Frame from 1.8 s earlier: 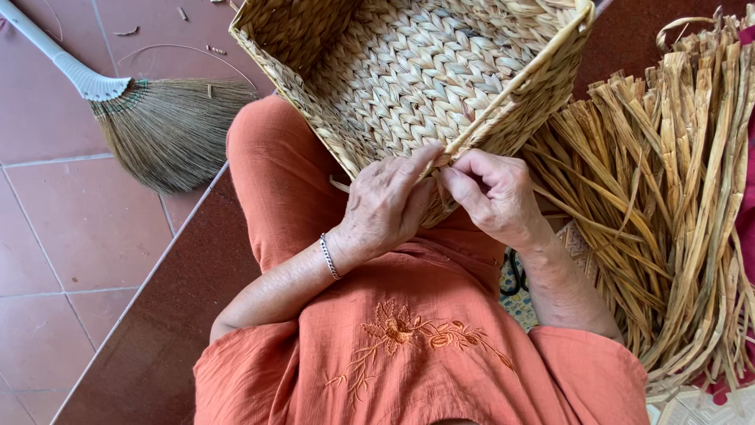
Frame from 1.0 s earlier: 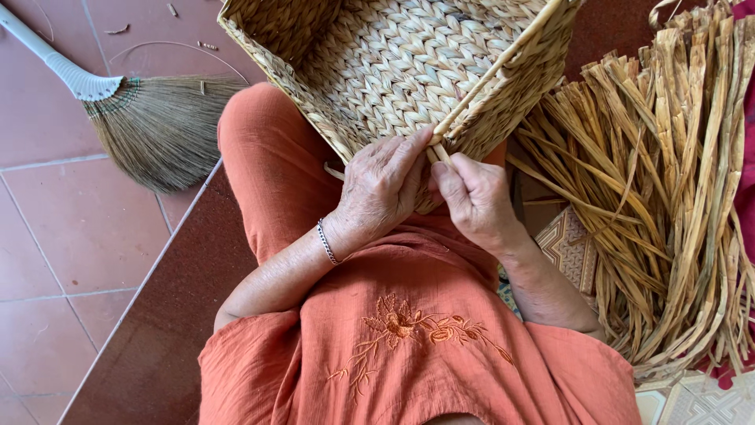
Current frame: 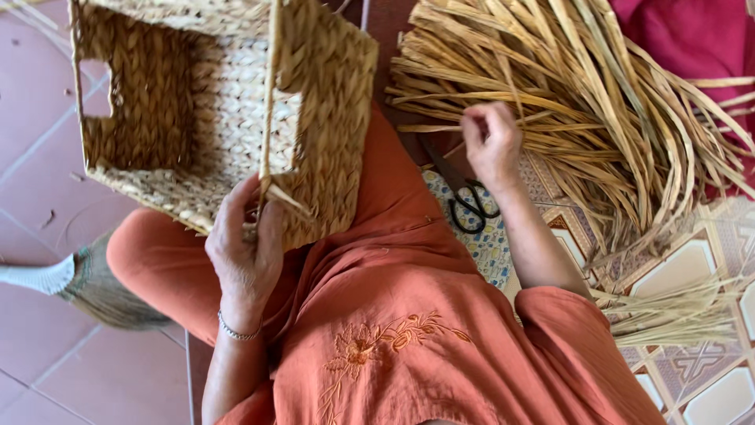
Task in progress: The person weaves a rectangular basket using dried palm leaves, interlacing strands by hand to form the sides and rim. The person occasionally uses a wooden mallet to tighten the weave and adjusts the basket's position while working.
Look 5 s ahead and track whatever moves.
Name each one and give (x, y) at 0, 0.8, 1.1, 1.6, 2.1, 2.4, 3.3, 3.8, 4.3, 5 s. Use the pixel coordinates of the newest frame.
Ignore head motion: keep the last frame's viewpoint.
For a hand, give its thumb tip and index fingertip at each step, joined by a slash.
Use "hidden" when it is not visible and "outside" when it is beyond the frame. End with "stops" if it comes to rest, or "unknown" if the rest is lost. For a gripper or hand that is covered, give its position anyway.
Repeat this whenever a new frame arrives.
long dried palm leaf strand: hidden hidden hidden hidden hidden hidden hidden hidden (488, 58) (342, 133)
left hand: (270, 202)/(254, 177) (274, 201)/(256, 179) (274, 197)/(257, 175) (277, 198)/(257, 178) (279, 202)/(258, 179) (279, 203)/(258, 180) (275, 205)/(255, 182) (289, 193)/(272, 169) (317, 197)/(316, 180) (166, 183)/(189, 173)
right hand: (465, 114)/(470, 113) (557, 66)/(563, 65) (508, 71)/(514, 74) (507, 92)/(508, 84) (518, 82)/(522, 87) (527, 73)/(529, 79) (506, 59)/(512, 64) (509, 57)/(513, 57) (499, 60)/(497, 65) (505, 104)/(506, 98)

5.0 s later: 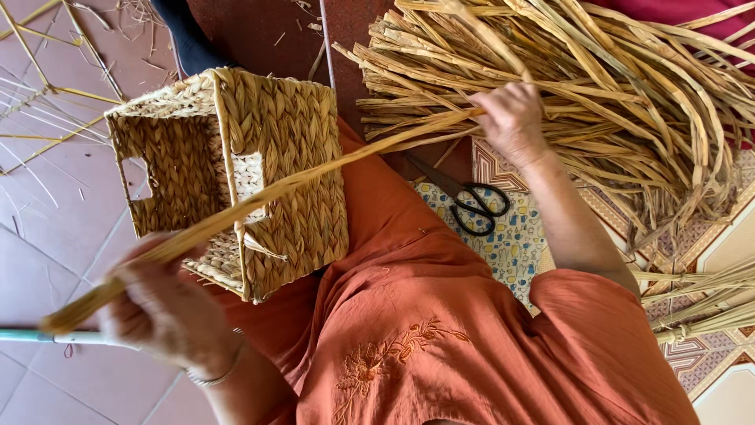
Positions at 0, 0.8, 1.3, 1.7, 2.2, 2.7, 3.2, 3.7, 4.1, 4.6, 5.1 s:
black scissors: (465, 197) (465, 197) (465, 197) (454, 199) (468, 200) (407, 152) (435, 179) (458, 204) (365, 272) stops
long dried palm leaf strand: (301, 178) (247, 179) (252, 185) (236, 190) (238, 202) (236, 220) (226, 221) (230, 207) (278, 226) (269, 247) (252, 221)
left hand: (136, 262)/(159, 248) outside (8, 330)/(23, 327) (11, 337)/(34, 329) (7, 346)/(41, 330) (14, 341)/(34, 332) (20, 343)/(28, 328) (108, 271)/(99, 257) (255, 215)/(235, 217) (256, 232)/(235, 225) (251, 224)/(236, 215)
right hand: (474, 106)/(472, 100) (476, 98)/(476, 89) (486, 67)/(494, 57) (475, 216)/(472, 200) (470, 215)/(466, 198) (425, 154)/(395, 153) (435, 199)/(432, 182) (460, 213)/(457, 190) (283, 234)/(276, 224) (245, 216)/(234, 214) (254, 212)/(249, 212)

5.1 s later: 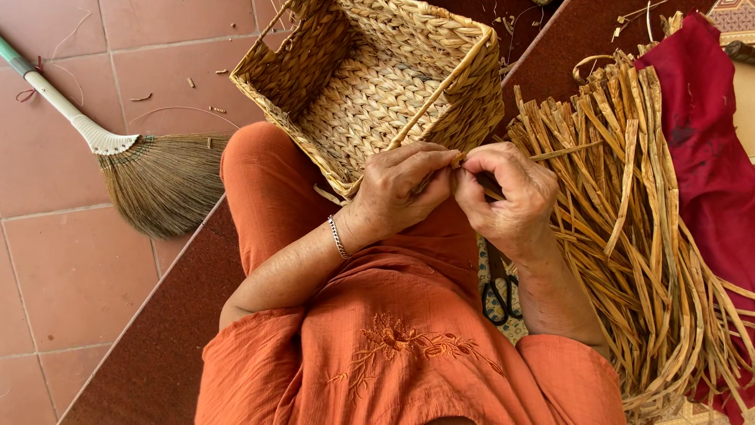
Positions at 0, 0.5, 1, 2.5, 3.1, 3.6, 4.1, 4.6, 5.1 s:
long dried palm leaf strand: (458, 171) (462, 208) (460, 215) (455, 217) (457, 218) (454, 217) (456, 217) (463, 133) (452, 124)
left hand: (448, 171)/(451, 155) (439, 164)/(445, 142) (442, 165)/(447, 162) (444, 169)/(443, 164) (440, 167)/(440, 162) (447, 166)/(445, 157) (442, 162)/(442, 154) (370, 106)/(379, 107) (123, 95)/(128, 91)
right hand: (467, 167)/(471, 164) (459, 164)/(468, 160) (465, 164)/(464, 157) (467, 164)/(471, 168) (463, 164)/(465, 165) (473, 160)/(469, 157) (461, 160)/(462, 149) (549, 93)/(541, 102) outside/(745, 138)

